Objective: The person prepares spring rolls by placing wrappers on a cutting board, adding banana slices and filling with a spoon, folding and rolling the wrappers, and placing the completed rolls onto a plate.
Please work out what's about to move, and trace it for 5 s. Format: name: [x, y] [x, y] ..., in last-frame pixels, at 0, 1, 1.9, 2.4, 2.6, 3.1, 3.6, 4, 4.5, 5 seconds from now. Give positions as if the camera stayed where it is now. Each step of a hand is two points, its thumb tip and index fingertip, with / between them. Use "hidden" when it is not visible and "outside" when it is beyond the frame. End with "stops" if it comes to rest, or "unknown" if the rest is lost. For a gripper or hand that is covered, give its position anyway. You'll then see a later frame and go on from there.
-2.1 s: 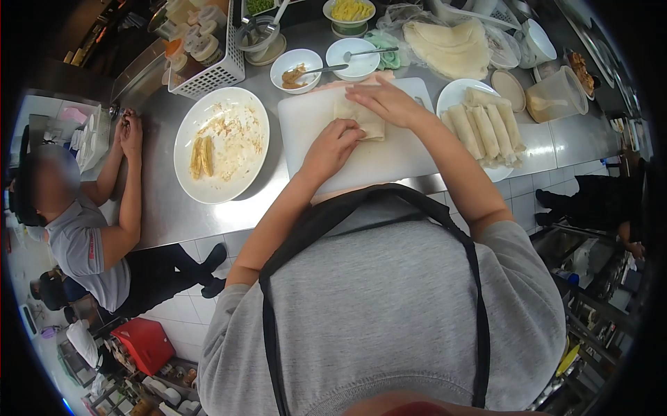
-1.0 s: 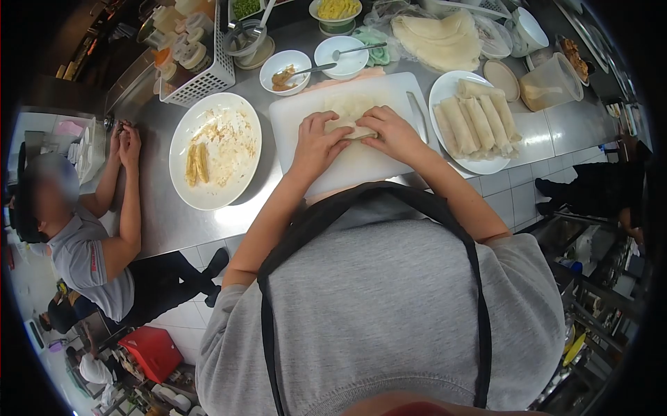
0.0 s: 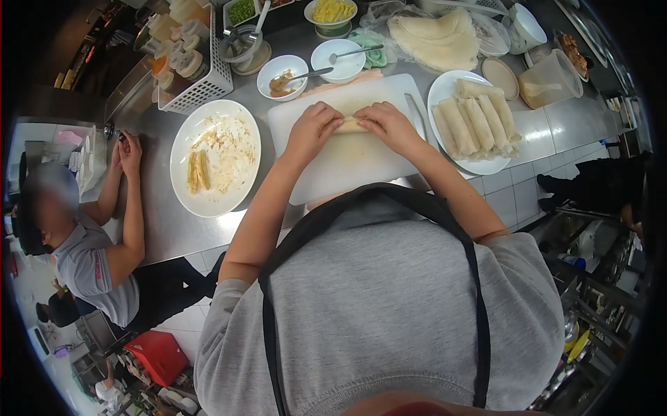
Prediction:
spring roll: [350, 122] [352, 117] [350, 97] [356, 130] [355, 131] [352, 120] [353, 124] [354, 124] [377, 108] [500, 113]
left hand: [341, 124]/[339, 119] [340, 130]/[340, 111] [340, 108]/[340, 95] [343, 143]/[346, 125] [342, 141]/[343, 128] [333, 127]/[331, 114] [329, 131]/[326, 114] [328, 132]/[326, 119] [319, 141]/[317, 131] [320, 141]/[321, 134]
right hand: [362, 126]/[358, 118] [364, 129]/[364, 111] [359, 105]/[357, 91] [370, 138]/[367, 119] [370, 141]/[366, 122] [380, 120]/[375, 109] [382, 135]/[380, 112] [384, 129]/[384, 116] [377, 123]/[373, 100] [494, 113]/[508, 104]

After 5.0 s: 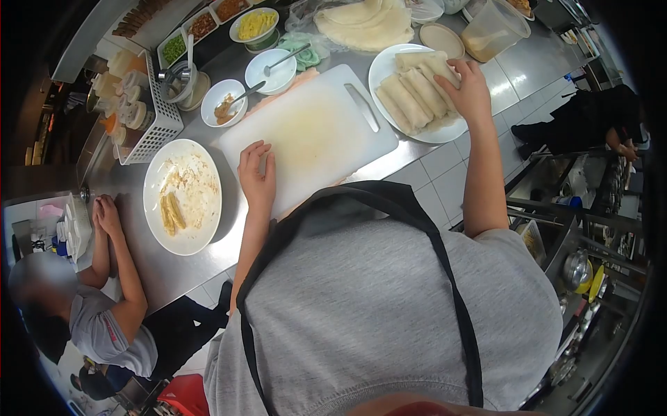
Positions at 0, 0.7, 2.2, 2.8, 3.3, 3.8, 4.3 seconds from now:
thin round spring roll wrapper: hidden [372, 23] [373, 14] outside [286, 137] [291, 136] [275, 134]
left hand: [270, 155]/[269, 148] [272, 155]/[271, 149] [271, 157]/[268, 151] [293, 143]/[267, 119] [274, 131]/[272, 125] [300, 141]/[273, 112] [254, 123]/[247, 116]
right hand: [438, 77]/[450, 64] [479, 116]/[473, 107] outside outside [284, 138]/[281, 125] [293, 124]/[295, 134] [268, 129]/[264, 115]

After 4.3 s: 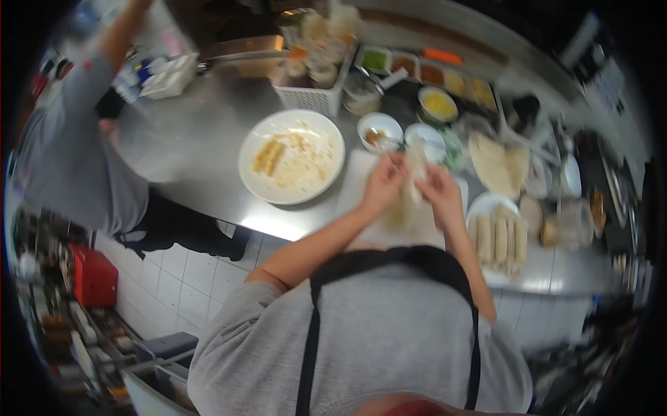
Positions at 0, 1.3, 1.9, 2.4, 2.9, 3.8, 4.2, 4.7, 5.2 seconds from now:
thin round spring roll wrapper: [410, 187] [419, 180] [423, 200] [409, 210] [429, 201] [410, 194] [404, 200] stops
banana slice: [274, 158] [274, 158] [274, 158] [274, 158] [274, 158] [274, 158] [274, 158] [275, 162] [294, 167]
left hand: [407, 169]/[404, 160] [391, 151]/[395, 153] [377, 163]/[385, 161] [370, 197]/[362, 187] [410, 179]/[412, 132] [385, 172]/[383, 158] [261, 161]/[255, 151] [213, 219]/[209, 213] [243, 203]/[240, 194]
right hand: [416, 181]/[419, 171] [450, 171]/[448, 168] [471, 229]/[474, 220] [436, 187]/[439, 182] [446, 187]/[448, 181] [439, 171]/[444, 159] [389, 154]/[387, 146] [281, 158]/[272, 156] [293, 164]/[293, 160]

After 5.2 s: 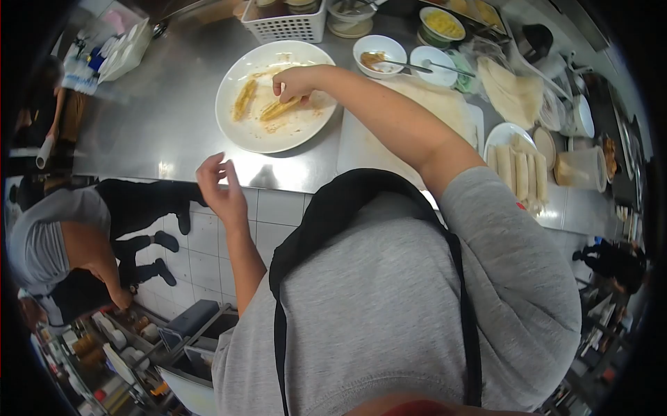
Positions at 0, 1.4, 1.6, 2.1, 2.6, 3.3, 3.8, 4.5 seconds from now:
banana slice: [281, 106] [422, 127] [421, 125] [419, 141] stops
metal spoon: [394, 62] [394, 62] [394, 62] [394, 62] [386, 56] [388, 69] [393, 68] [418, 83]
left hand: [229, 163]/[223, 155] [396, 135]/[402, 123] [405, 126]/[413, 109] [387, 133]/[396, 112] [356, 40]/[352, 27] [363, 48]/[362, 40] [364, 51]/[361, 42] [364, 59]/[354, 52]
right hand: [280, 103]/[279, 98] [443, 147]/[441, 135] [431, 134]/[435, 120] [436, 140]/[442, 130] [395, 56]/[388, 54] [400, 72]/[396, 71] [410, 74]/[404, 72] [433, 89]/[431, 86]

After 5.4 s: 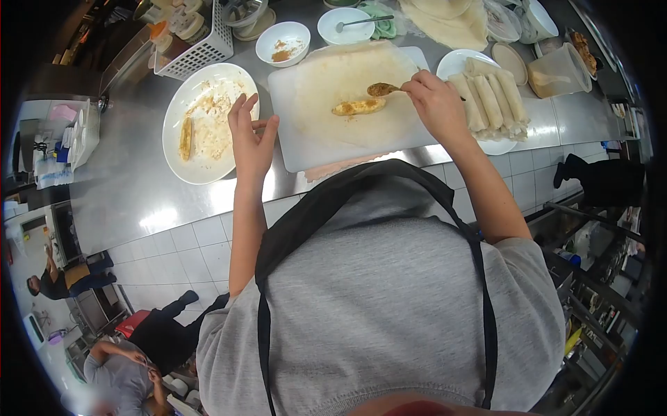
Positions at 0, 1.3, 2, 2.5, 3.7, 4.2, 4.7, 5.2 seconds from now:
metal spoon: [394, 88] [301, 41] [379, 87] [384, 98] [289, 45] [368, 67] [384, 98] [302, 42]
left hand: [276, 117]/[257, 95] [260, 125]/[248, 108] [280, 127]/[273, 110] unknown
right hand: [413, 97]/[407, 92] [318, 42]/[315, 40] [400, 95]/[394, 91] [403, 100]/[398, 96] [306, 40]/[296, 43] [385, 70]/[382, 65] [400, 110]/[396, 105] [314, 44]/[311, 43]

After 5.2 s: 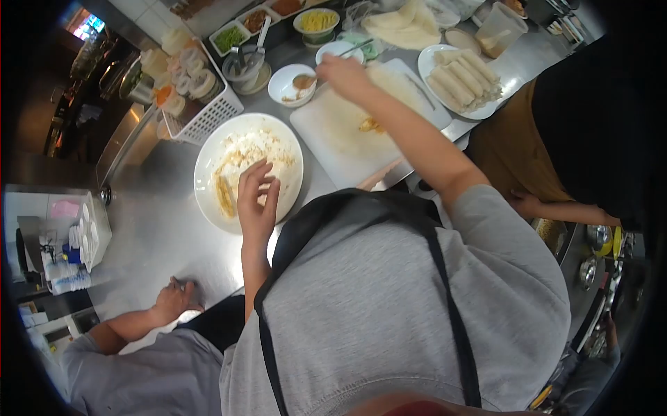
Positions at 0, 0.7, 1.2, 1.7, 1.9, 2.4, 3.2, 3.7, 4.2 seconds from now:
thin round spring roll wrapper: [367, 111] [367, 111] [363, 113] [365, 104] [361, 101] [360, 101] [358, 95] [363, 95] [368, 99]
left hand: [276, 182]/[272, 165] [374, 169]/[375, 157] [371, 160]/[369, 154] [367, 133]/[362, 132] [373, 132]/[371, 123] [376, 123]/[379, 110] [360, 105]/[358, 100] [380, 109]/[379, 95] [385, 118]/[392, 103]
right hand: [325, 77]/[321, 77] [388, 109]/[383, 94] [410, 127]/[405, 114] [397, 132]/[396, 120] [385, 109]/[385, 103] [380, 95]/[379, 83] [376, 97]/[376, 93] [406, 94]/[399, 78] [406, 99]/[413, 79]

